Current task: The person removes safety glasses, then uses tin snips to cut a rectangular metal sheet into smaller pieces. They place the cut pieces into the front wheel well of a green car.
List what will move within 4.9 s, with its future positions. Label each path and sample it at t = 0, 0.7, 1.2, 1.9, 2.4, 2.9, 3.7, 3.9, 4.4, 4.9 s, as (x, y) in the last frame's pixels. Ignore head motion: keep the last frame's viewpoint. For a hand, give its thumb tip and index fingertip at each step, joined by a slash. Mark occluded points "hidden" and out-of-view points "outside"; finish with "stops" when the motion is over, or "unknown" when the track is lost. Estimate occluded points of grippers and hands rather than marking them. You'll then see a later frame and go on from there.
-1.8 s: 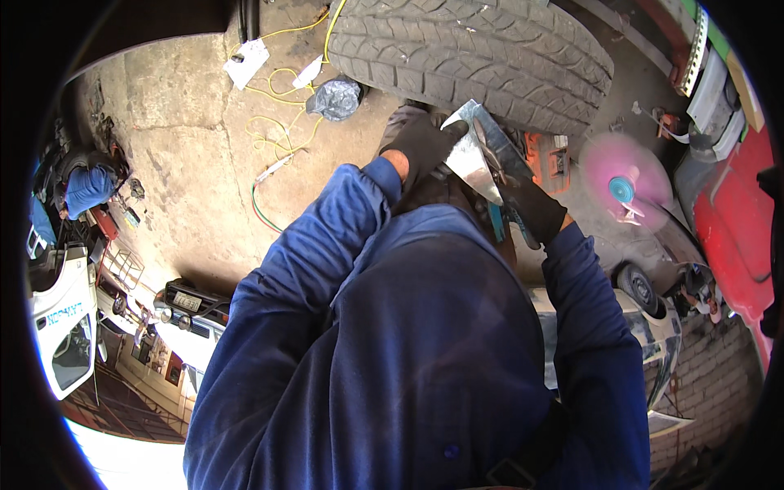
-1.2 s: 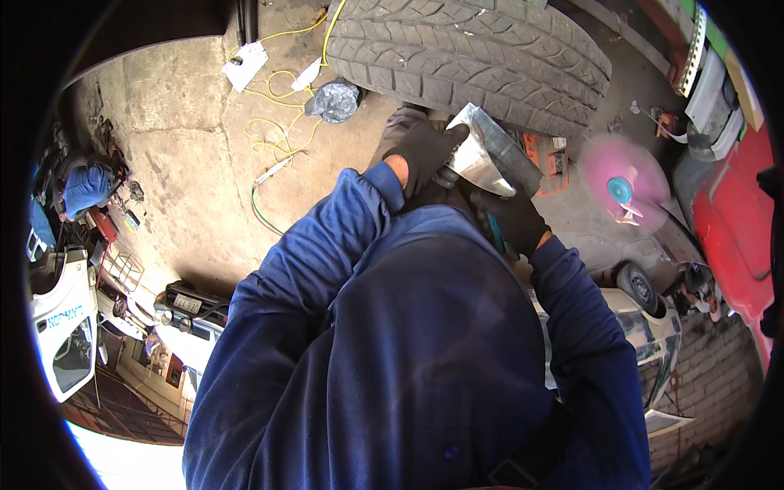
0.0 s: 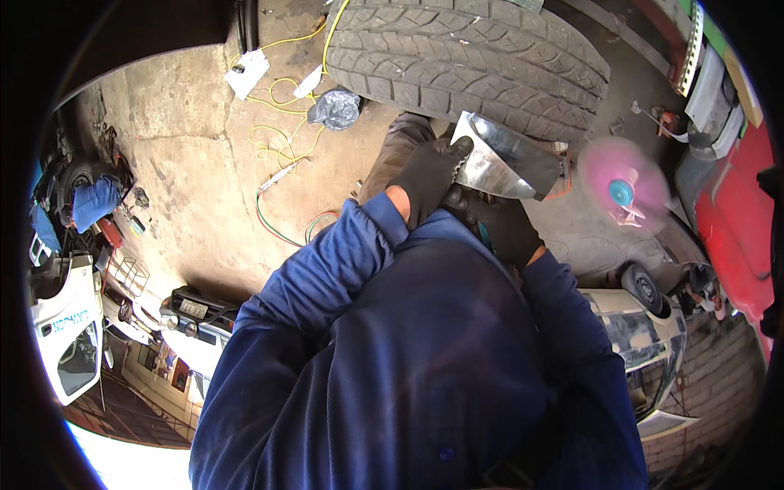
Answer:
tin snips with teal handles: (481, 214) (482, 173) (481, 162) (479, 164) (475, 160) (474, 159) (535, 198) (510, 198) (494, 190) (495, 198)
galvanized metal sheet: (512, 156) (509, 113) (517, 105) (520, 101) (512, 88) (504, 70) (529, 27) (494, 43) (497, 57) (511, 73)
left hand: (471, 142)/(478, 158) (469, 106)/(474, 134) (465, 126)/(461, 113) (467, 133)/(468, 117) (456, 75)/(479, 109) (447, 59)/(462, 84) (419, 72)/(442, 54) (400, 87)/(415, 71) (392, 105)/(419, 82) (398, 112)/(427, 91)
right hand: (460, 196)/(462, 180) (470, 162)/(457, 161) (470, 152)/(458, 153) (462, 149)/(457, 148) (459, 140)/(457, 138) (465, 173)/(460, 169) (520, 225)/(520, 211) (500, 227)/(501, 213) (488, 222)/(485, 210) (491, 229)/(487, 223)

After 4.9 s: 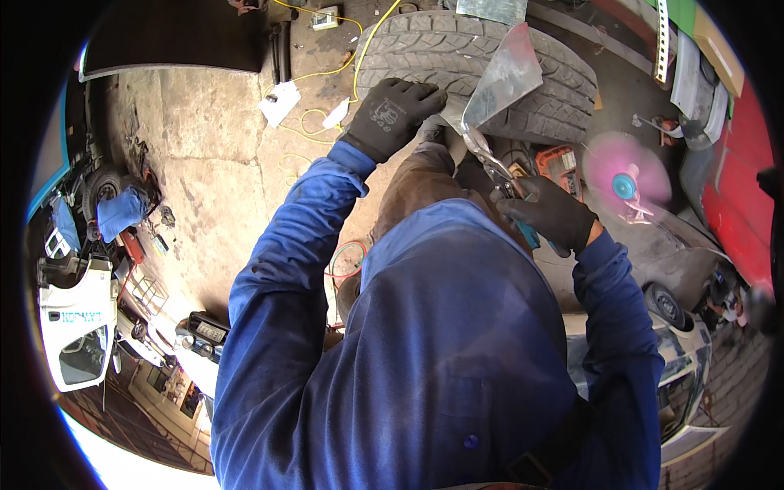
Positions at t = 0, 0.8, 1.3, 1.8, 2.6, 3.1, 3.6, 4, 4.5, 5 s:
tin snips with teal handles: (505, 179) (499, 183) (499, 188) (504, 187) (506, 184) (510, 178) (507, 179) (513, 168) (492, 174) (527, 174)
galvanized metal sheet: (506, 76) (502, 75) (504, 75) (519, 77) (526, 69) (529, 70) (525, 68) (498, 48) (403, 35) (369, 90)
left hand: (419, 114)/(442, 95) (470, 102)/(463, 99) (484, 104)/(465, 115) (498, 101)/(474, 114) (503, 89)/(485, 98) (509, 87)/(494, 95) (503, 86)/(490, 90) (479, 81)/(470, 89) (465, 85)/(459, 76) (425, 123)/(442, 84)
right hand: (503, 204)/(501, 205) (500, 211)/(506, 205) (499, 215)/(509, 208) (506, 212)/(516, 210) (498, 212)/(500, 207) (501, 206)/(506, 202) (501, 207)/(511, 207) (508, 201)/(515, 175) (497, 199)/(498, 143) (512, 200)/(528, 138)

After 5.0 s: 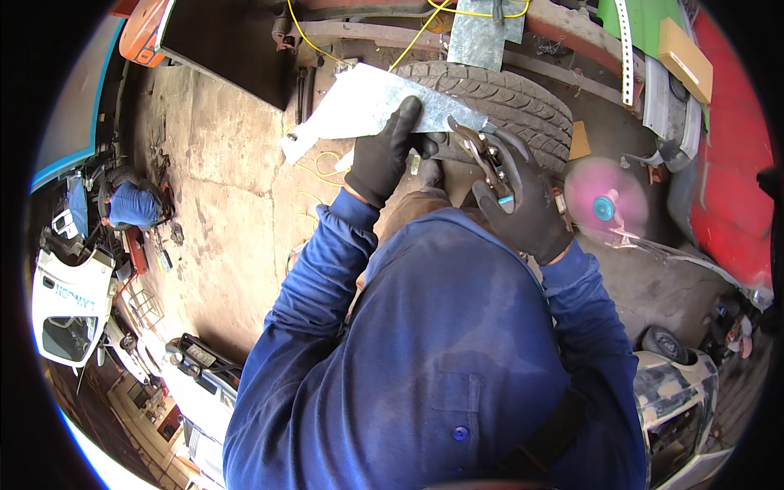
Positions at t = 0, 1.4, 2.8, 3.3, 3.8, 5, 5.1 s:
tin snips with teal handles: (489, 163) (513, 132) (519, 119) (523, 123) (514, 128) (529, 145) (519, 153)
galvanized metal sheet: (374, 104) (449, 173) (393, 77) (374, 82) (370, 78) (363, 23) (364, 17)
small curved metal offcut: hidden hidden (483, 116) (483, 114) (472, 124) (462, 117) (462, 117)
left hand: (414, 135)/(423, 98) (464, 160)/(475, 135) (426, 93)/(434, 79) (403, 113)/(412, 90) (400, 105)/(406, 92) (388, 49)/(402, 48) (384, 42)/(401, 39)
right hand: (479, 186)/(486, 134) (498, 161)/(481, 148) (513, 121)/(503, 121) (516, 125)/(508, 129) (507, 129)/(495, 133) (534, 196)/(521, 174) (526, 204)/(514, 177)

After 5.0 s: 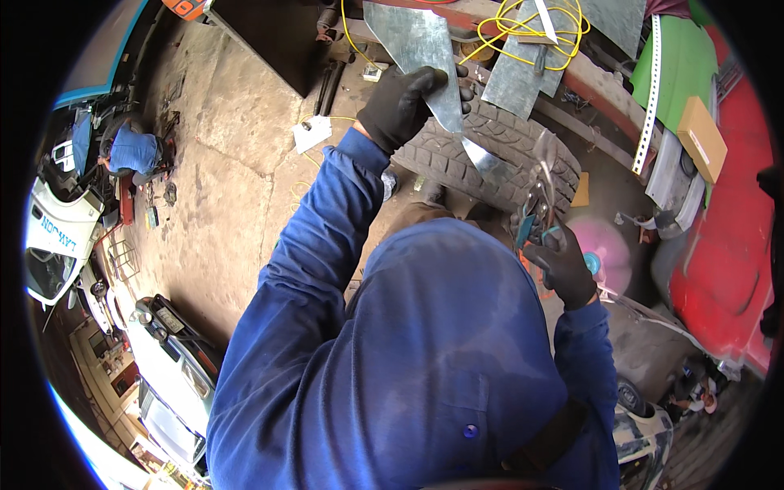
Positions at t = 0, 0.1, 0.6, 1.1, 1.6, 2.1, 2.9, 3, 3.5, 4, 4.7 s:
tin snips with teal handles: (539, 202) (529, 208) (493, 202) (484, 200) (483, 197) (483, 200) (482, 201) (483, 201) (483, 198) (480, 190) (518, 212)
galvanized metal sheet: (419, 49) (424, 45) (452, 52) (452, 56) (464, 62) (468, 73) (477, 77) (475, 78) (475, 79) (460, 72) (438, 60)
left hand: (437, 83)/(448, 83) (436, 77)/(451, 76) (410, 24)/(466, 50) (406, 29)/(468, 58) (448, 57)/(474, 54) (450, 38)/(491, 54) (456, 36)/(498, 62) (456, 38)/(500, 66) (449, 38)/(496, 67) (427, 38)/(482, 69) (398, 31)/(460, 51)
right hand: (533, 249)/(525, 226) (525, 256)/(520, 228) (503, 258)/(499, 215) (494, 253)/(495, 218) (493, 255)/(495, 207) (495, 256)/(498, 206) (497, 256)/(497, 212) (501, 252)/(493, 211) (501, 248)/(495, 208) (500, 239)/(491, 207) (519, 257)/(518, 223)

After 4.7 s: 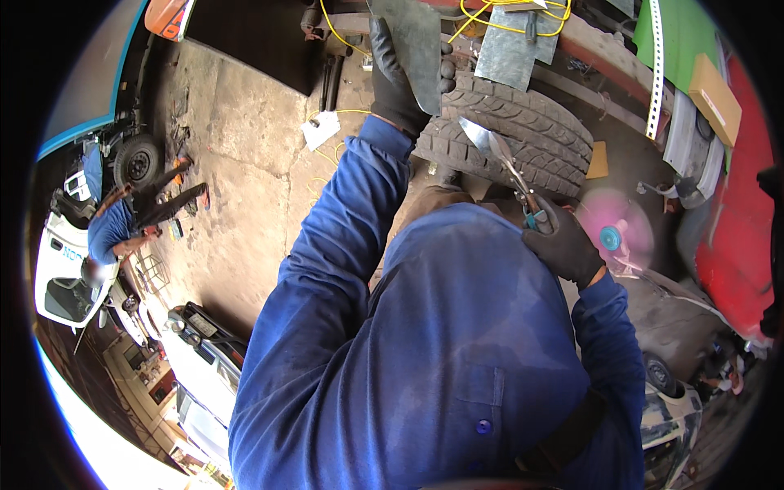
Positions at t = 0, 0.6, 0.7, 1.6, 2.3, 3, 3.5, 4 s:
tin snips with teal handles: (523, 190) (532, 226) (524, 240) (404, 305) (329, 301) (339, 337) (362, 366) (371, 353)
galvanized metal sheet: (413, 43) (441, 46) (463, 33) (552, 283) (393, 359) (406, 354) (399, 279) (396, 334)
left hand: (364, 22)/(435, 30) (441, 24)/(452, 52) (459, 31)/(462, 50) (542, 280)/(555, 275) (396, 360)/(404, 356) (415, 358)/(412, 353) (410, 284)/(406, 281) (406, 339)/(408, 335)
right hand: (526, 238)/(525, 201) (518, 257)/(529, 241) (511, 265)/(522, 252) (382, 307)/(395, 309) (321, 295)/(320, 289) (338, 333)/(333, 338) (356, 358)/(355, 370) (366, 346)/(366, 359)

